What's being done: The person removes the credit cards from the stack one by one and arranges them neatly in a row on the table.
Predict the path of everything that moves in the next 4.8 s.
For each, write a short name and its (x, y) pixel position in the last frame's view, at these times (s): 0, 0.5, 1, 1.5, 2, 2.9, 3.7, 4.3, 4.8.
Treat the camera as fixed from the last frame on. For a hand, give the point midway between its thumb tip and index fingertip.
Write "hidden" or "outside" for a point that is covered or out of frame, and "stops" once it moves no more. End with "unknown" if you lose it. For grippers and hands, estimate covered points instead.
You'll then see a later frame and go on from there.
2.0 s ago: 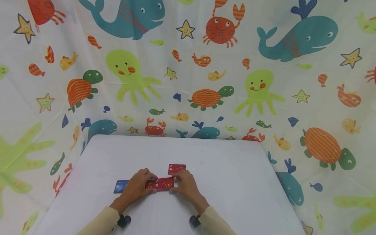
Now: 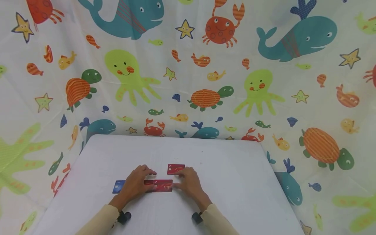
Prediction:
left hand: (153, 181) (160, 175) (163, 171) (166, 169) (167, 170) (167, 170) (168, 169) (169, 171) (171, 173)
right hand: (170, 180) (175, 175) (179, 172) (181, 170) (180, 170) (179, 170) (179, 169) (181, 171) (184, 173)

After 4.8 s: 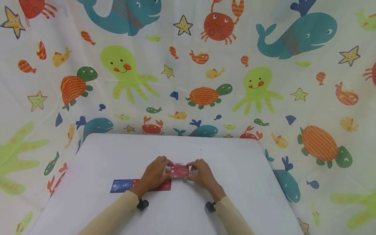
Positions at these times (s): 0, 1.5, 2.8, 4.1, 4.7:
red VIP card: (179, 171) (181, 183) stops
left hand: (169, 171) (171, 183) (171, 184) (165, 173) (164, 168)
right hand: (182, 171) (183, 183) (183, 184) (182, 173) (179, 167)

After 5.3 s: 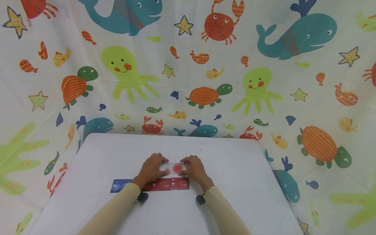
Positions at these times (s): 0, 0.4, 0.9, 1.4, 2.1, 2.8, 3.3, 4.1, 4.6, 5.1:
white card with pink circles: (175, 168) (175, 168) (174, 167) (174, 167) (175, 167) (180, 169) (185, 170) (193, 174) (196, 175) (200, 179)
left hand: (165, 168) (165, 168) (165, 168) (164, 168) (166, 169) (170, 170) (175, 171) (182, 174) (185, 176) (190, 180)
right hand: (176, 167) (177, 168) (176, 167) (176, 167) (177, 167) (183, 168) (188, 170) (196, 174) (200, 176) (203, 179)

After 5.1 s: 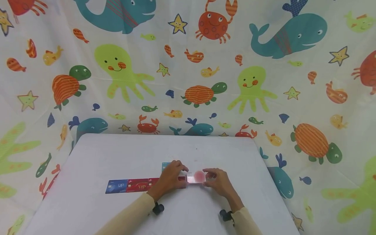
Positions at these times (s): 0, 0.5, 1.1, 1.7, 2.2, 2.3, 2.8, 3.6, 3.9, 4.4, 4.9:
white card with pink circles: (196, 178) (196, 180) (196, 181) (195, 181) (194, 181) (190, 182) stops
left hand: (185, 179) (185, 181) (184, 182) (184, 182) (183, 181) (181, 180) (172, 174) (160, 168) stops
right hand: (199, 178) (199, 181) (198, 182) (198, 181) (198, 181) (197, 178) (191, 171) (178, 166) (174, 165) stops

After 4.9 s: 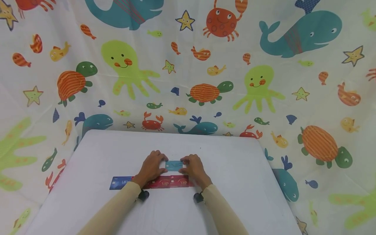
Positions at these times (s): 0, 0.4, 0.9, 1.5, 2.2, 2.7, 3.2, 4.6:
light blue card: (174, 166) (174, 166) (174, 166) (174, 165) (178, 166) (182, 166) (186, 167) (202, 171)
left hand: (164, 166) (164, 166) (164, 165) (165, 166) (168, 167) (172, 167) (176, 167) (192, 171)
right hand: (176, 165) (176, 166) (175, 166) (176, 165) (180, 166) (184, 166) (189, 167) (206, 172)

